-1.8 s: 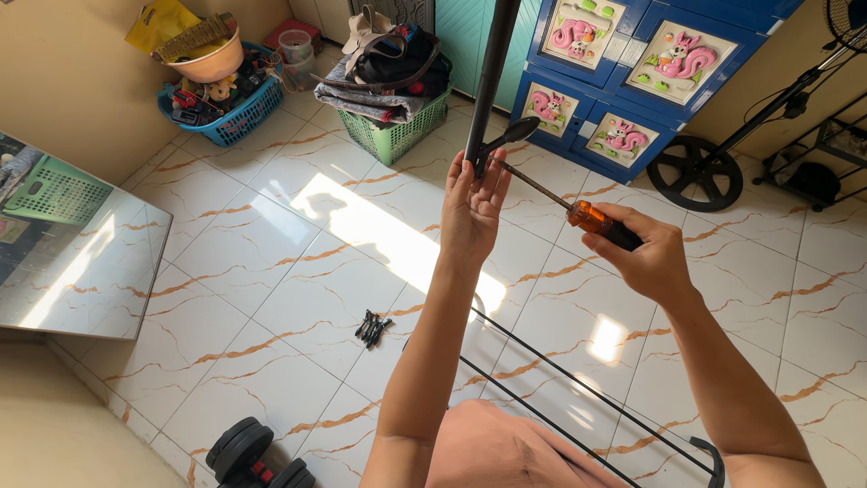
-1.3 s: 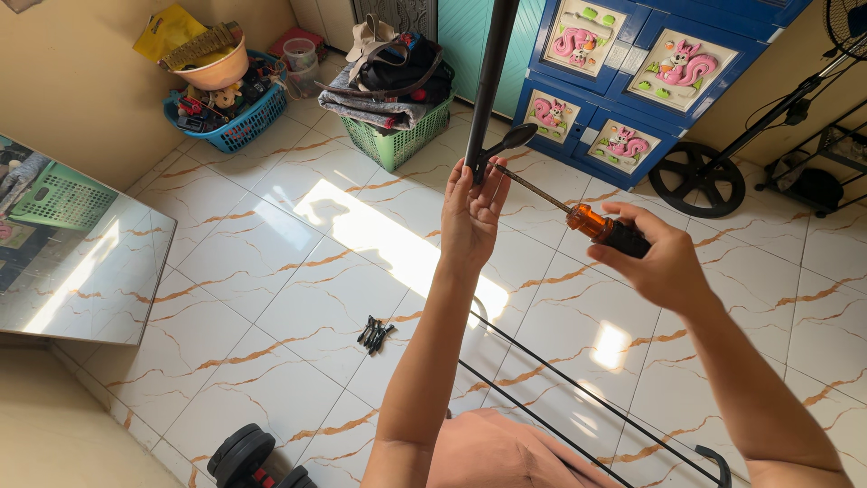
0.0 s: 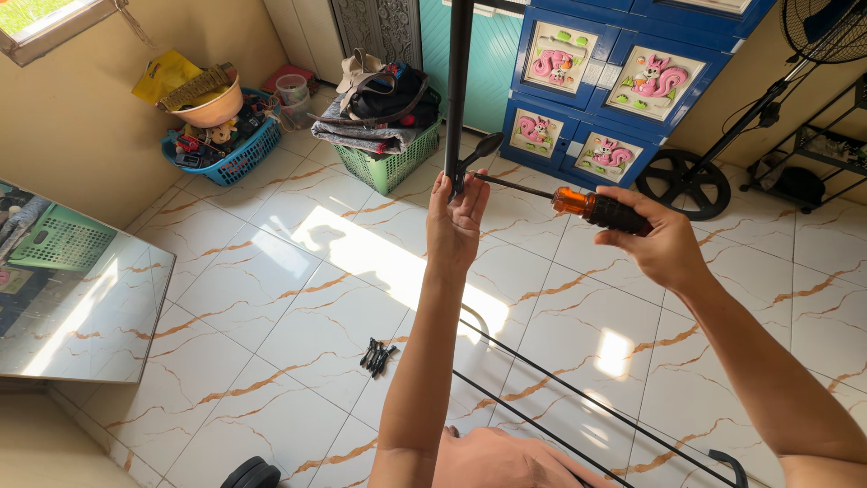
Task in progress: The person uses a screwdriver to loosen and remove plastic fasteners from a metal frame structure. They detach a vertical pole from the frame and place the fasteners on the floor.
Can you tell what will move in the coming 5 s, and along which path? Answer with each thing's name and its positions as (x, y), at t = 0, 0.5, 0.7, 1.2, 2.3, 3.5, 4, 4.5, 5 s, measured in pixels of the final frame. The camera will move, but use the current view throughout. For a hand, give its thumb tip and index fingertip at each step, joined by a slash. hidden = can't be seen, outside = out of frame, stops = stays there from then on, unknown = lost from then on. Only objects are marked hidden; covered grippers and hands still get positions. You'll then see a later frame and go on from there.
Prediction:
orange and black screwdriver: (566, 201) (565, 202) (565, 204) (594, 221) (442, 207) (405, 285) (362, 394) (390, 400) (395, 398)
black plastic hook: (475, 155) (474, 154) (472, 156) (475, 157) (483, 147) (482, 240) (389, 316) (386, 330) (405, 342)
left hand: (444, 181)/(451, 172) (447, 181)/(447, 174) (463, 181)/(444, 173) (449, 194)/(428, 181) (449, 178)/(455, 184) (387, 250)/(396, 240) (352, 378)/(355, 367) (384, 389)/(386, 385) (390, 388)/(391, 385)
right hand: (598, 239)/(600, 201) (601, 233)/(609, 206) (610, 224)/(610, 215) (611, 261)/(637, 232) (463, 178)/(461, 170) (486, 280)/(472, 265) (416, 342)/(413, 335) (422, 364)/(423, 359) (435, 373)/(438, 361)

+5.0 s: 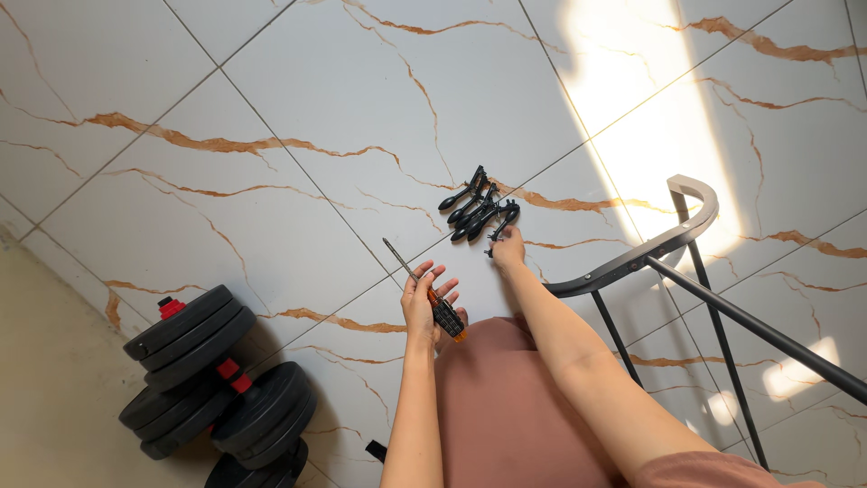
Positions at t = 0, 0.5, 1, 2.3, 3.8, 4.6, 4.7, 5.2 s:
orange and black screwdriver: (431, 294) (440, 301) (547, 472) hidden hidden hidden hidden hidden
black plastic hook: (503, 226) (468, 180) stops
left hand: (429, 276)/(431, 263) (437, 282)/(440, 270) (545, 420)/(558, 347) unknown
right hand: (490, 240)/(503, 224) (494, 217)/(502, 202) (699, 405)/(663, 347) unknown

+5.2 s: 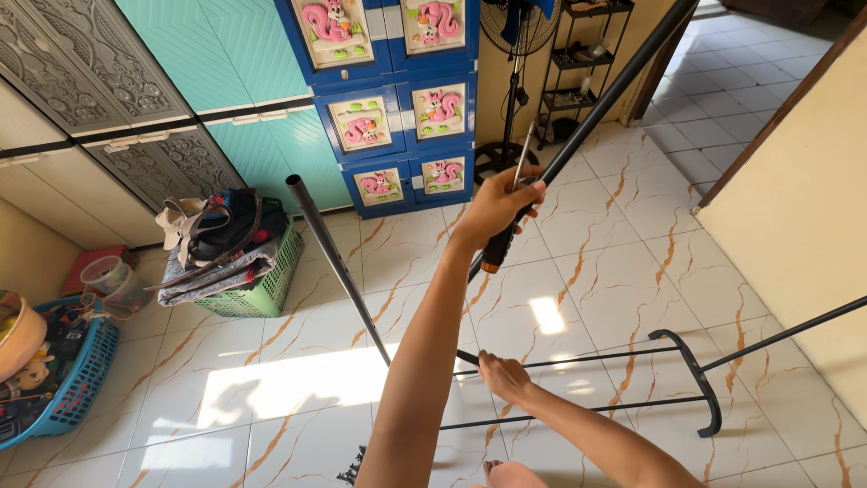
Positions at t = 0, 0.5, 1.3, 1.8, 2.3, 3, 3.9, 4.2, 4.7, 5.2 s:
orange and black screwdriver: (509, 206) (470, 298) (445, 287) (438, 253) (418, 210) (388, 169) (355, 250) (361, 269) (365, 278) (361, 280)
black metal top rail with bent ends: (589, 122) (506, 188) (432, 178) (389, 156) (343, 149) (303, 199) (298, 323) (307, 357) (308, 363) (331, 398)
left hand: (545, 184)/(542, 174) (485, 284)/(490, 280) (454, 268)/(452, 264) (441, 227)/(440, 227) (418, 187)/(418, 191) (370, 153)/(369, 157) (339, 255)/(343, 259) (348, 279)/(351, 280) (354, 288)/(356, 287) (358, 290)/(354, 289)
right hand: (477, 367)/(488, 366) (545, 189)/(540, 167) (427, 162)/(418, 153) (387, 140)/(376, 132) (361, 119)/(350, 117) (317, 143)/(301, 147) (334, 230)/(340, 232) (326, 280)/(331, 282) (330, 307)/(323, 309) (346, 290)/(348, 297)

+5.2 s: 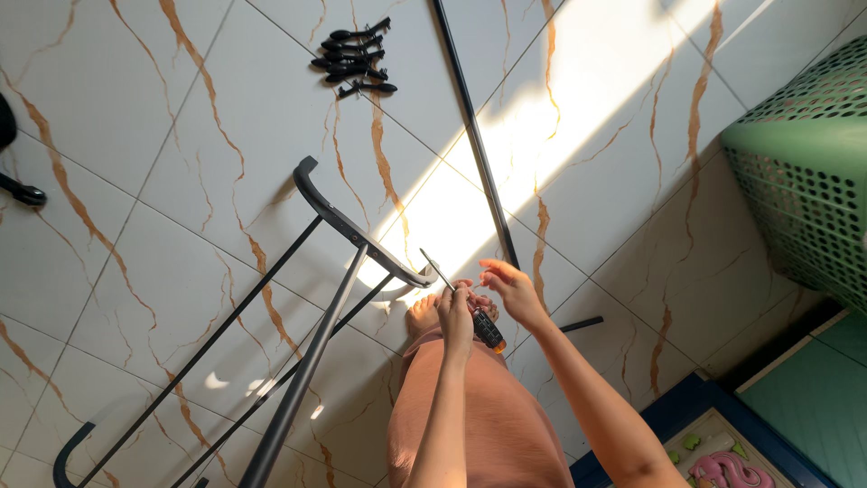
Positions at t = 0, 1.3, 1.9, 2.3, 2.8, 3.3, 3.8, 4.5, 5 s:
orange and black screwdriver: (467, 304) outside outside outside outside outside outside outside (18, 386)
black metal clothes rack frame: (230, 373) (230, 373) (230, 373) (230, 373) (230, 373) (230, 373) (230, 373) outside outside
left hand: (461, 285)/(472, 284) outside outside outside outside outside outside outside outside
right hand: (487, 274)/(480, 264) outside outside outside outside outside outside outside (115, 352)/(98, 340)

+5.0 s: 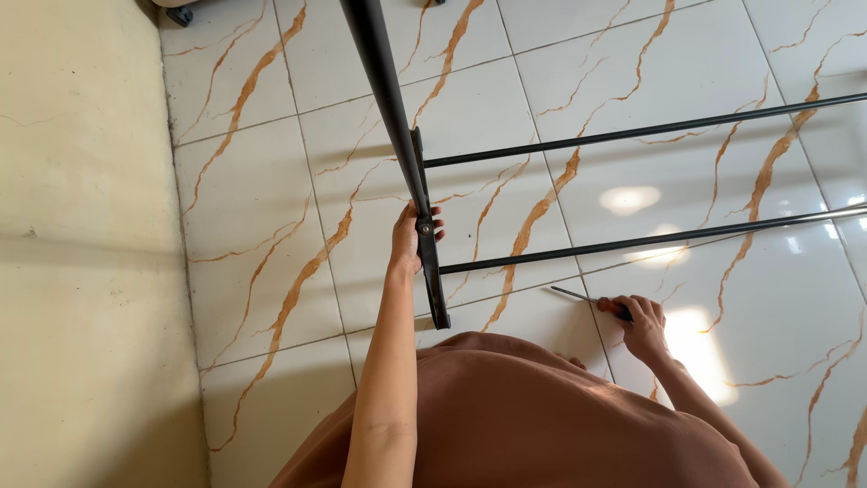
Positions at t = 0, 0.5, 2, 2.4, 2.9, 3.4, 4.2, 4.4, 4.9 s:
orange and black screwdriver: (603, 304) (643, 332) stops
black metal clothes rack frame: (650, 186) (653, 186) (672, 216) (666, 202) (656, 206) (678, 204) (680, 229) (674, 236) (672, 246)
left hand: (412, 200)/(429, 205) (419, 232)/(439, 236) (425, 224)/(443, 241) (421, 216)/(438, 235) (415, 233)/(434, 221) (468, 265)/(460, 248) (435, 264)/(436, 269) (415, 263)/(415, 268) (405, 268)/(405, 272)
right hand: (617, 318)/(615, 296) (575, 267)/(582, 240) (523, 279)/(549, 275) (526, 270)/(552, 263) (523, 265)/(552, 263) (524, 257)/(555, 254) outside outside outside

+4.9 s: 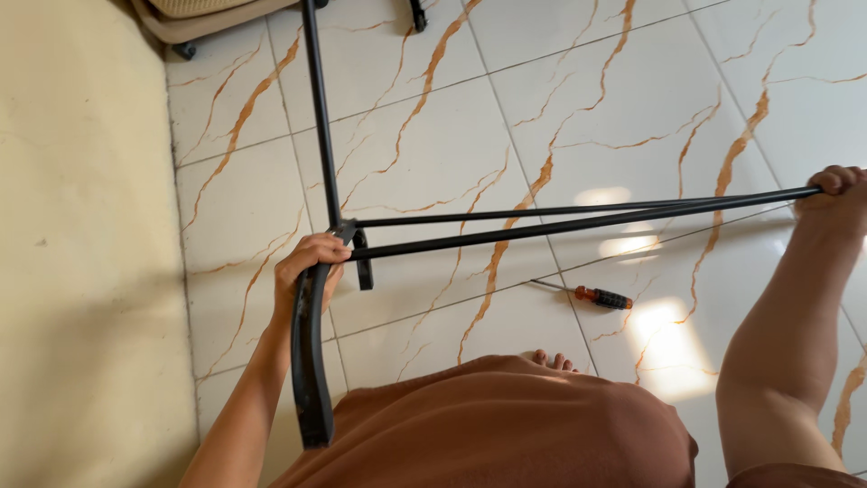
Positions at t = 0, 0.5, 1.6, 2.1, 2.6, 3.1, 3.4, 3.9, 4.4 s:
black metal clothes rack frame: (610, 214) (609, 210) (606, 147) (700, 103) (723, 45) (717, 26) (722, 23) (729, 10) (727, 7)
left hand: (342, 259)/(340, 262) (344, 260)/(344, 263) (355, 170)/(358, 156) (490, 68)/(496, 59) (460, 91)/(469, 80) (444, 78)/(465, 69) (453, 79)/(472, 71) (458, 69)/(473, 60) (451, 74)/(465, 64)
right hand: outside/(863, 178) outside/(849, 167) (454, 216)/(455, 217) (469, 110)/(479, 100) (445, 103)/(447, 102) (439, 81)/(446, 90) (447, 88)/(453, 94) (453, 92)/(455, 81) (452, 90)/(445, 88)

